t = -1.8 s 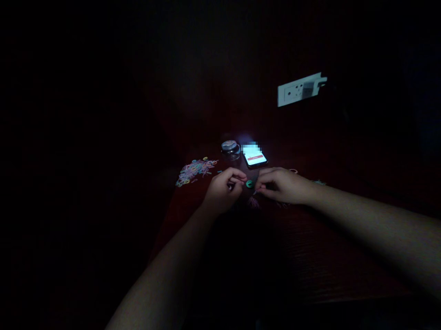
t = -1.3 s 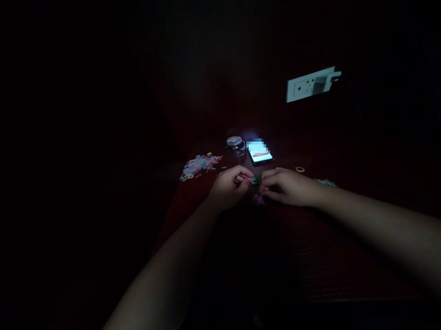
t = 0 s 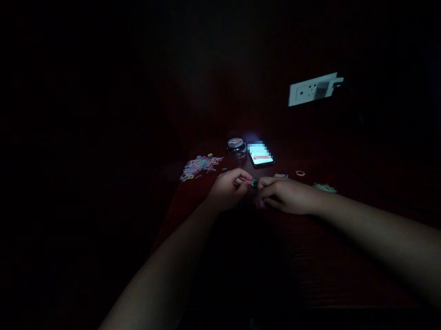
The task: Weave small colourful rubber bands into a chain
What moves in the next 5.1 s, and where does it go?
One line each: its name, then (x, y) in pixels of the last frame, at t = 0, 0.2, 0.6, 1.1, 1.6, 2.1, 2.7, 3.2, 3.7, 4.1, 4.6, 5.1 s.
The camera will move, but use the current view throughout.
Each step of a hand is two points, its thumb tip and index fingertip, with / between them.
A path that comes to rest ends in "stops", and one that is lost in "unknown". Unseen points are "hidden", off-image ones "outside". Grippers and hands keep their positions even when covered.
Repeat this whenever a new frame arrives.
small rubber band: hidden hidden hidden (219, 178) (230, 175) (254, 183) hidden hidden hidden hidden hidden hidden
left hand: (247, 183)/(252, 180) (247, 183)/(252, 181) (213, 179)/(217, 171) (217, 182)/(221, 175) (228, 175)/(227, 174) (252, 182)/(241, 182) (254, 185)/(248, 182) (254, 185)/(249, 182) stops
right hand: (266, 201)/(257, 207) (266, 201)/(259, 208) (267, 197)/(254, 202) (266, 191)/(256, 197) (265, 190)/(256, 193) (260, 186)/(261, 190) (260, 185)/(261, 190) (262, 185)/(261, 187) (261, 185)/(262, 188) (261, 187)/(261, 191) (261, 186)/(259, 186) (260, 188)/(259, 187)

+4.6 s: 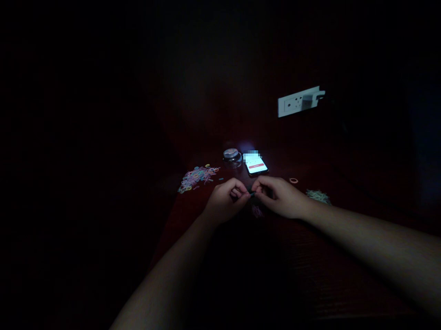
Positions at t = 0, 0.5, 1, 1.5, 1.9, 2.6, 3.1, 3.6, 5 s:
left hand: (249, 196)/(245, 195) (249, 196)/(246, 194) (249, 196)/(246, 195) (248, 198)/(247, 196) (241, 204)/(247, 200) (229, 212)/(240, 207) (218, 192)/(222, 185) (220, 195)/(222, 184) (243, 194)/(250, 193)

